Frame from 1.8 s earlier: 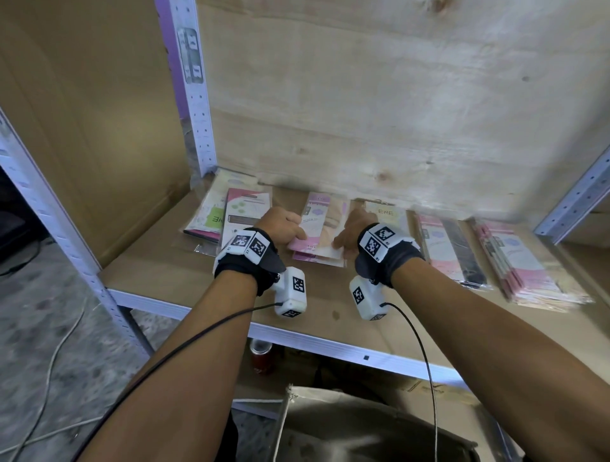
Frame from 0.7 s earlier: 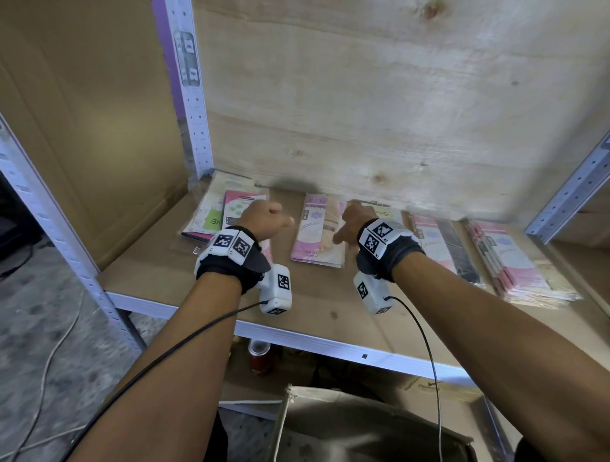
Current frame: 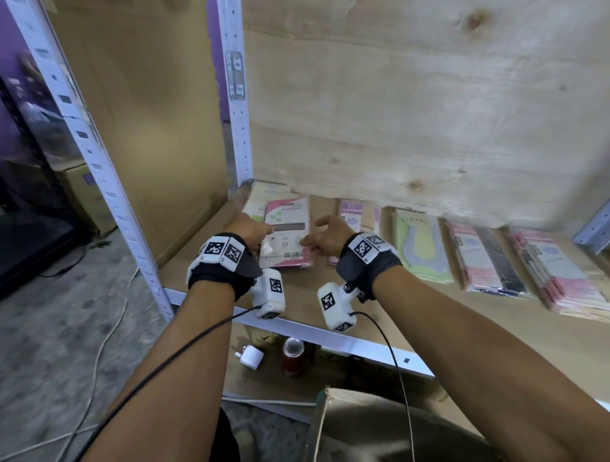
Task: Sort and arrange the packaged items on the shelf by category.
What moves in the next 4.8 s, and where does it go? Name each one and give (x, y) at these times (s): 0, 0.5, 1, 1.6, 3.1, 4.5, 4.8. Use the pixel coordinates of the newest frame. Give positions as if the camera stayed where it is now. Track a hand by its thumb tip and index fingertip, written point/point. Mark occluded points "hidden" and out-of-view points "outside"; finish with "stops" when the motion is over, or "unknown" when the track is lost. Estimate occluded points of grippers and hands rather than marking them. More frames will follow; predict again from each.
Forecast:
pink and black stocking packet: (286, 231) (283, 189) (333, 212) (434, 255) (497, 253) (491, 250) (491, 250)
green ENE foot sock packet: (261, 198) (261, 198) (261, 198) (261, 198) (261, 198) (261, 198) (270, 208)
left hand: (271, 231)/(267, 236) (276, 155)/(277, 188) (300, 195)/(305, 196) (383, 196)/(378, 201) (477, 273)/(470, 258) (312, 204)/(313, 205) (264, 211)/(257, 211)
right hand: (302, 245)/(312, 229) (305, 217)/(303, 205) (373, 216)/(375, 209) (478, 271)/(464, 252) (525, 277)/(523, 268) (390, 241)/(384, 240) (308, 227)/(305, 222)

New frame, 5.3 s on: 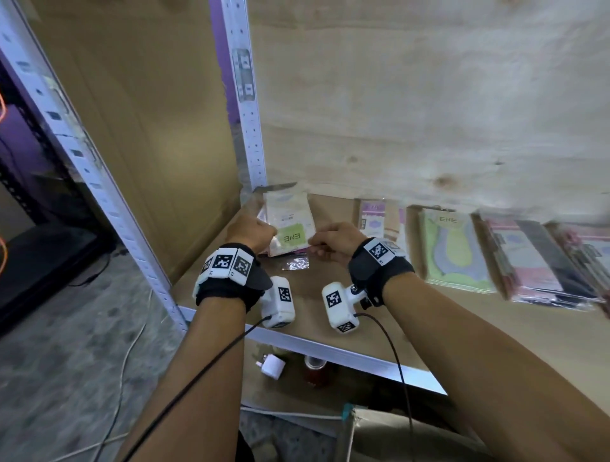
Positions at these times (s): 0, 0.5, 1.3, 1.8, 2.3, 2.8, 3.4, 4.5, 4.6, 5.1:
green ENE foot sock packet: (289, 221) (370, 208) (489, 246) (491, 292) (478, 288) (506, 269) (503, 241) (517, 257) (519, 257) (534, 259)
left hand: (272, 232)/(272, 224) (341, 211)/(347, 197) (458, 216)/(445, 226) (422, 215)/(419, 221) (405, 220)/(402, 232) (418, 213)/(412, 223) (445, 254)/(432, 243) (435, 263)/(426, 250) stops
right hand: (312, 245)/(312, 242) (403, 207)/(397, 203) (482, 263)/(473, 259) (491, 296)/(483, 280) (491, 297)/(480, 291) (500, 280)/(490, 276) (484, 264)/(484, 256) (499, 278)/(498, 269) (500, 277)/(497, 271) (495, 278)/(495, 276)

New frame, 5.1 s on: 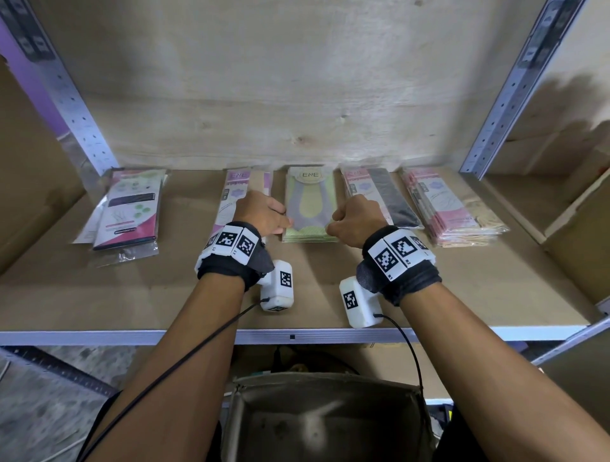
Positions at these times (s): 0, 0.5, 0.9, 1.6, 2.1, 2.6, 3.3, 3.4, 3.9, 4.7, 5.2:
green ENE foot sock packet: (310, 202) (314, 186) stops
pink and black stocking packet: (131, 209) (131, 209) (131, 209) (131, 209) (131, 209) (131, 209) (143, 209) (149, 212) (154, 186) (320, 221) (326, 182)
left hand: (293, 224)/(285, 212) (295, 210)/(283, 201) (353, 183)/(343, 173) (379, 216)/(365, 216) (376, 208)/(365, 200) (195, 178)/(199, 172) (102, 231)/(102, 235) (99, 218)/(102, 225) (127, 168)/(140, 178) (271, 181)/(280, 196) (298, 195)/(295, 191)
right hand: (337, 227)/(340, 224) (339, 206)/(342, 197) (417, 194)/(410, 185) (406, 218)/(409, 210) (407, 215)/(414, 201) (309, 202)/(302, 201) (137, 233)/(151, 231) (145, 229)/(151, 223) (175, 237)/(168, 197) (387, 209)/(376, 188) (363, 190)/(360, 179)

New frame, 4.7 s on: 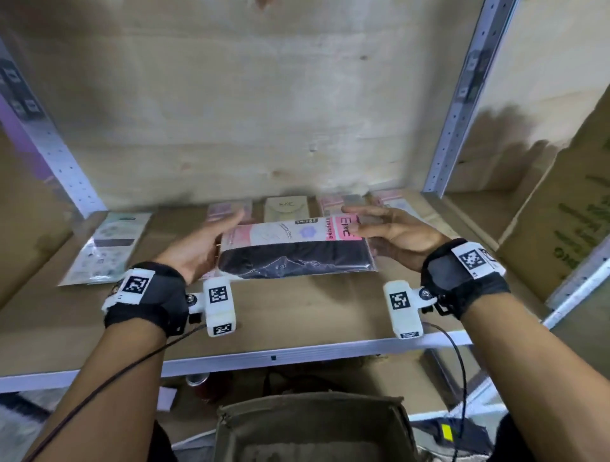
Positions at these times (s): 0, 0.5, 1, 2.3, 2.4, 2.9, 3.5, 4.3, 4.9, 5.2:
pink and black stocking packet: (295, 247) (298, 211) (285, 250) (341, 204) (344, 203) (348, 219) stops
blue fishnet stocking packet: (108, 248) (108, 248) (108, 248) (108, 248) (108, 248) (108, 248) (108, 248) (106, 248) (110, 253) (101, 226)
left hand: (246, 215)/(256, 227) (272, 225)/(270, 221) (230, 198)/(225, 205) (328, 226)/(328, 213) (333, 230)/(333, 213) (343, 239)/(327, 229) (312, 216)/(304, 226) (87, 262)/(86, 257) (60, 214)/(85, 240) (86, 208)/(93, 214)
right hand: (349, 232)/(341, 214) (327, 217)/(326, 207) (321, 244)/(313, 232) (364, 217)/(370, 210) (368, 217)/(371, 210) (370, 231)/(374, 220) (367, 222)/(371, 204) (117, 261)/(126, 253) (118, 256)/(112, 247) (129, 270)/(133, 235)

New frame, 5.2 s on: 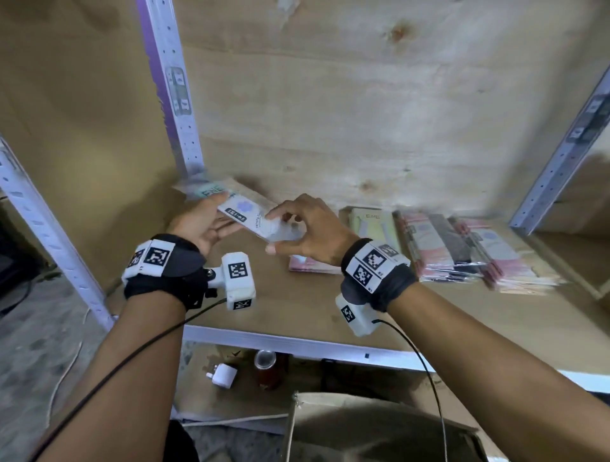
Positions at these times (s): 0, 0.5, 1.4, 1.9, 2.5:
blue fishnet stocking packet: (243, 210) (345, 255) (352, 257) (323, 214) (317, 233)
left hand: (232, 193)/(236, 199) (293, 210)/(292, 206) (279, 194)/(292, 213) (307, 240)/(303, 237) (303, 259)/(301, 253)
right hand: (269, 250)/(270, 221) (380, 259)/(373, 250) (391, 268)/(381, 256) (329, 233)/(340, 229) (328, 259)/(341, 242)

